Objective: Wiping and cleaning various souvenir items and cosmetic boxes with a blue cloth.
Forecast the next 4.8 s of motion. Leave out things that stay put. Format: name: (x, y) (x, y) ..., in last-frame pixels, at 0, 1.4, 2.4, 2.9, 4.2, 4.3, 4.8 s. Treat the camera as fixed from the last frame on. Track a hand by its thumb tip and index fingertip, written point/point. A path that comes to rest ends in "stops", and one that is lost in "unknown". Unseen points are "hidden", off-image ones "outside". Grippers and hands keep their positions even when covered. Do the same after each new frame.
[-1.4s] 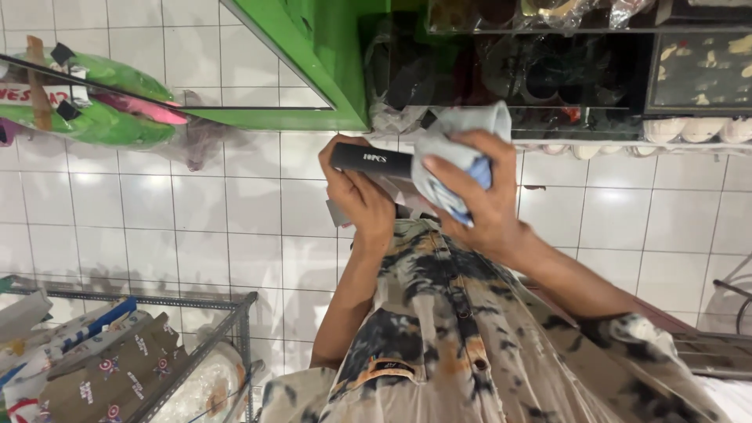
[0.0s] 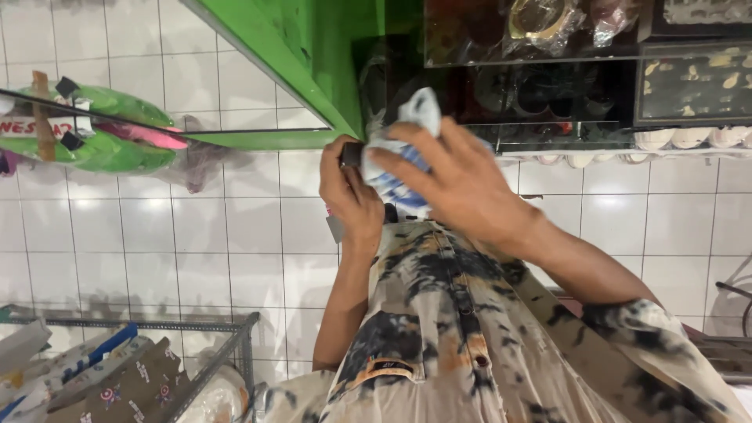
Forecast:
light blue patterned cloth: (402, 159) (414, 151) (453, 161) (439, 134) (424, 179) (420, 163) (400, 110)
Huda Beauty cardboard box: (367, 165) (379, 164) (364, 150) (375, 120) (380, 116) (392, 119) (402, 155)
left hand: (358, 165)/(356, 139) (373, 161)/(376, 130) (296, 141)/(306, 130) (328, 144)/(318, 132) (347, 150)/(359, 131) (360, 153)/(371, 136) (373, 164)/(372, 149)
right hand: (432, 189)/(377, 154) (443, 181)/(392, 146) (424, 187)/(433, 152) (421, 159)/(416, 125) (423, 230)/(403, 184) (407, 208)/(399, 165) (397, 149)/(377, 114)

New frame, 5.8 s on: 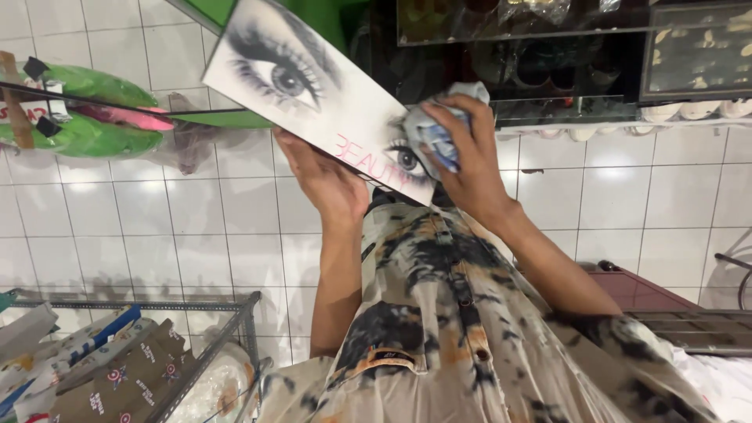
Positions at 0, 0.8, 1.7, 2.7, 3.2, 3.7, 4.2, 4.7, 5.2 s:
light blue patterned cloth: (444, 127) (489, 204) (535, 157) (538, 132) (564, 157) (561, 162) (589, 129) (488, 121) (469, 144)
Huda Beauty cardboard box: (323, 103) (395, 142) (456, 69) (466, 60) (454, 58) stops
gold bangle in plastic wrap: (535, 8) (535, 8) (535, 8) (535, 8) (535, 8) outside (605, 26) (463, 169) (404, 175)
left hand: (286, 138)/(289, 103) (335, 136)/(338, 139) (401, 109)/(337, 77) (416, 101)/(358, 60) (514, 36)/(500, 9) outside (538, 60)/(532, 46) (442, 188)/(439, 173) (380, 176)/(383, 163)
right hand: (419, 167)/(415, 126) (466, 213)/(500, 165) (542, 131)/(561, 103) (541, 104)/(578, 68) (607, 128)/(582, 115) (600, 136)/(577, 124) (609, 134)/(622, 94) (495, 107)/(487, 89) (443, 154)/(468, 109)

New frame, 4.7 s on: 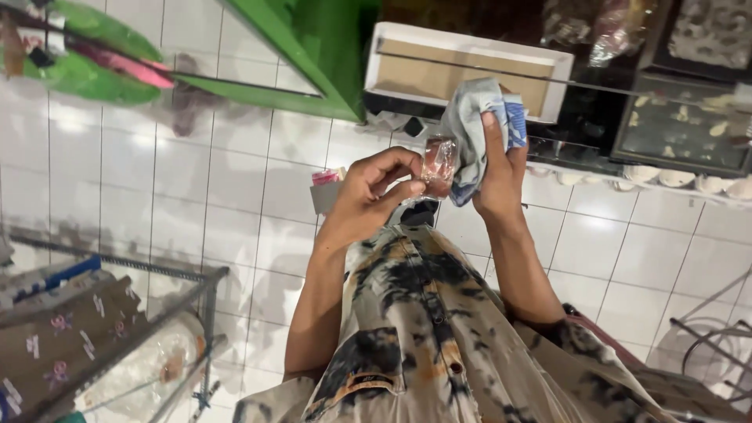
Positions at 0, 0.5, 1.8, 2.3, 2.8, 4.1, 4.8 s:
light blue patterned cloth: (479, 132) (456, 149) (389, 136) (390, 138) (408, 131) (427, 151) (425, 180)
gold bangle in plastic wrap: (438, 165) (386, 160) (331, 152) (340, 147) (364, 153) (368, 175) (368, 138)
left hand: (420, 186)/(421, 171) (363, 162)/(369, 150) (331, 157)/(352, 129) (339, 162)/(356, 137) (367, 178)/(362, 137) (354, 187)/(386, 139) (357, 148)/(369, 127)
right hand: (488, 119)/(485, 101) (429, 154)/(462, 115) (366, 170)/(392, 116) (386, 147)/(391, 114) (404, 144)/(407, 117) (420, 147)/(419, 129) (402, 185)/(412, 175)

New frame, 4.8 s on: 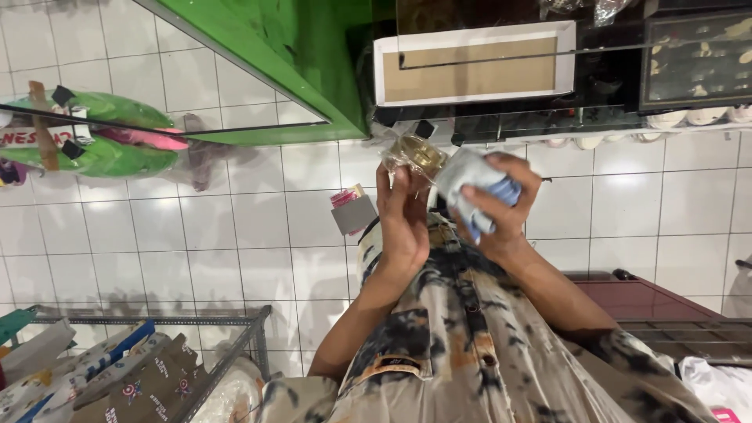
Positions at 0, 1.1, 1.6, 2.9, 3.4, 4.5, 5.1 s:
light blue patterned cloth: (474, 188) (464, 162) (494, 159) (491, 157) (510, 180) (511, 157) (525, 149)
gold bangle in plastic wrap: (414, 162) (413, 174) (459, 176) (449, 176) (432, 160) (440, 158) (418, 75)
left hand: (397, 172)/(401, 149) (377, 194)/(395, 166) (442, 213)/(430, 151) (447, 218)/(410, 166) (438, 192)/(411, 148) (458, 195)/(427, 132) (414, 108)/(400, 52)
right hand: (448, 197)/(462, 186) (444, 213)/(465, 135) (460, 211)/(483, 151) (479, 172)/(489, 140) (488, 187)/(509, 166) (504, 149)/(502, 128) (524, 135)/(520, 114)

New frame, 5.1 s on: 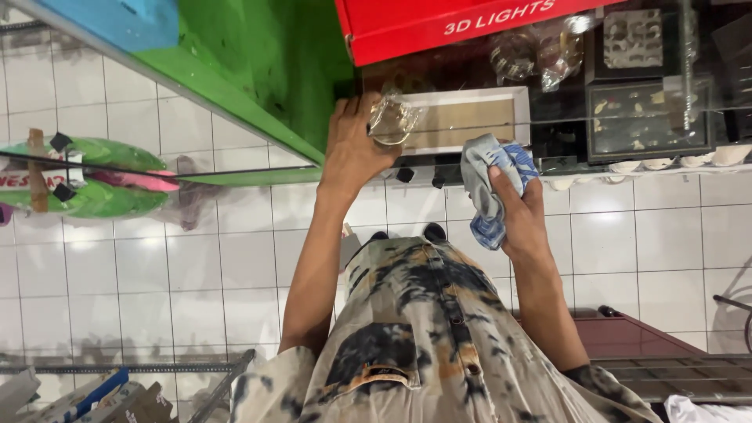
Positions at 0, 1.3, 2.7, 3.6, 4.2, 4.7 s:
light blue patterned cloth: (496, 182) (563, 104) (507, 186) (441, 208) (434, 192) (458, 194)
pink and gold bangle in plastic wrap: (560, 53) (559, 37) (483, 121) (404, 227) (413, 230) (405, 207)
left hand: (394, 146)/(380, 98) (423, 163)/(380, 89) (436, 162)/(421, 124) (429, 258)/(421, 183) (429, 256)/(402, 173) (431, 245)/(390, 183)
right hand: (493, 169)/(490, 151) (587, 75)/(561, 66) (530, 170)/(510, 163) (427, 231)/(423, 195) (427, 211)/(413, 179) (450, 191)/(438, 180)

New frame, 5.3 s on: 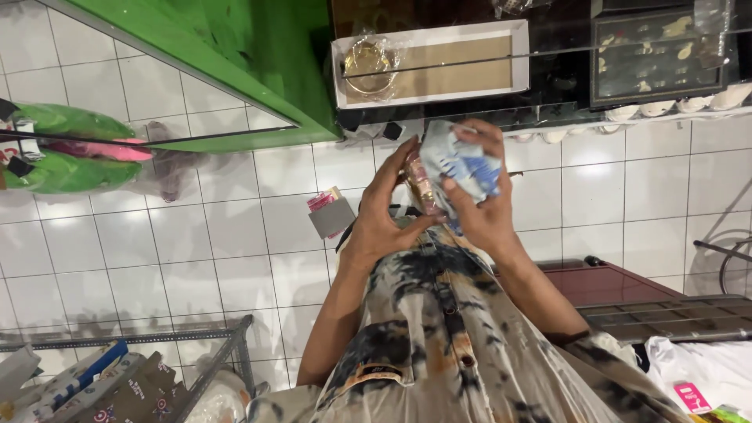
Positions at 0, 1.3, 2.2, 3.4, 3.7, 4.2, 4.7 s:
light blue patterned cloth: (461, 162) (476, 155) (483, 170) (535, 63) (444, 49) (424, 56) (569, 14)
gold bangle in plastic wrap: (369, 66) (369, 66) (369, 66) (372, 56) (300, 111) (324, 123) (401, 62)
pink and gold bangle in plastic wrap: (423, 188) (413, 169) (431, 177) (466, 72) (398, 81) (380, 88) (370, 83)
left hand: (445, 221)/(403, 138) (401, 180)/(387, 160) (416, 191)/(403, 167) (399, 86)/(346, 12) (330, 126)/(256, 70) (356, 136)/(304, 87) (421, 88)/(381, 13)
right hand: (444, 177)/(459, 132) (440, 174)/(478, 131) (461, 177)/(473, 143) (498, 76)/(519, 41) (419, 72)/(438, 30) (411, 79)/(441, 21) (533, 41)/outside

